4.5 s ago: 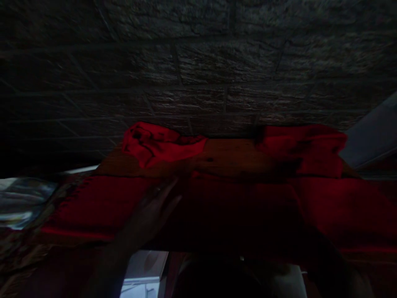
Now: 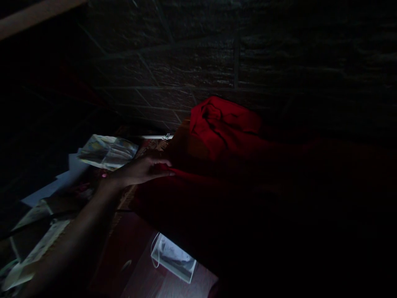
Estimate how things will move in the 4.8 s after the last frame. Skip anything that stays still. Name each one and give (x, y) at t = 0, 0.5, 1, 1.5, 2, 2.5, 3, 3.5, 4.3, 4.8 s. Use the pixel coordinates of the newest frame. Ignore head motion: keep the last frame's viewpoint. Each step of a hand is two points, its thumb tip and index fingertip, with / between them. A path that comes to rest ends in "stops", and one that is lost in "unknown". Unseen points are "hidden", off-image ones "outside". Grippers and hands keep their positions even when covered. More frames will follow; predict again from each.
long red fringed scarf: (261, 232) (236, 222) (226, 223) (220, 218) (210, 222) (206, 225) (204, 225) (196, 233) (206, 231) (215, 227)
left hand: (172, 174)/(172, 172) (158, 172)/(164, 160) (138, 167)/(138, 161) (136, 194)/(142, 191) (123, 205)/(131, 202) (127, 210)/(133, 206) (129, 209)/(135, 202) (147, 204)/(145, 186) (133, 198)/(138, 190) (141, 194)/(150, 185)

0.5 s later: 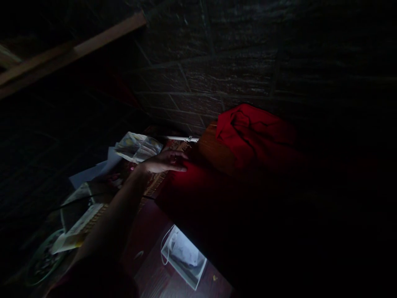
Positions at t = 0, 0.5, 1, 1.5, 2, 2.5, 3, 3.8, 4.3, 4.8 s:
long red fringed scarf: (261, 236) (251, 235) (244, 228) (235, 230) (232, 233) (230, 233) (224, 240) (233, 239) (241, 237) (239, 231)
left hand: (185, 171)/(190, 161) (168, 164)/(167, 159) (165, 189)/(169, 188) (154, 198)/(159, 196) (157, 203)/(161, 200) (159, 202)/(163, 197) (175, 201)/(175, 184) (164, 193)/(169, 186) (171, 190)/(178, 183) (155, 204)/(165, 183)

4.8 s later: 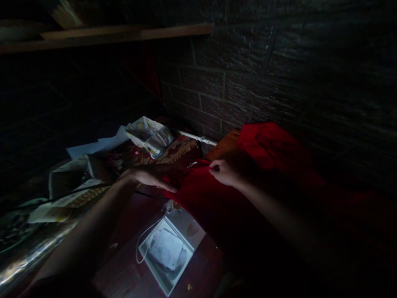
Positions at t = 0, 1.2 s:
left hand: (174, 190)/(182, 173) (179, 179)/(181, 174)
right hand: (210, 171)/(207, 170) (201, 160)/(203, 159)

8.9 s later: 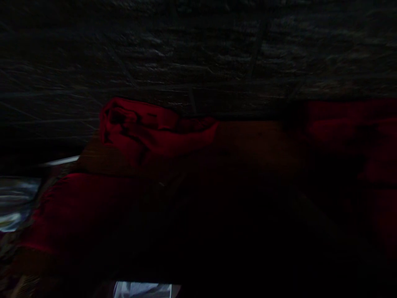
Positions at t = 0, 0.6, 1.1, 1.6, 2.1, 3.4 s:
long red fringed scarf: (233, 228) (238, 231) (236, 232) (237, 229) (249, 237) (255, 236)
left hand: (186, 197)/(186, 180) (212, 204)/(212, 193) unknown
right hand: (253, 201)/(251, 194) (262, 218)/(252, 214) (274, 203)/(258, 198) (268, 202)/(263, 197) (329, 211)/(315, 193) (333, 208)/(324, 202)

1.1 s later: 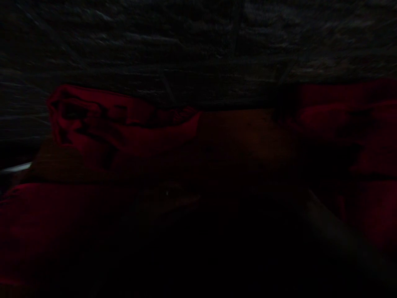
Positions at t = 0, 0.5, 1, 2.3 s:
long red fringed scarf: (220, 240) (221, 238) (236, 242) (242, 241)
right hand: (262, 204)/(245, 200) (256, 204)/(250, 199) (320, 209)/(306, 189) (325, 206)/(315, 199)

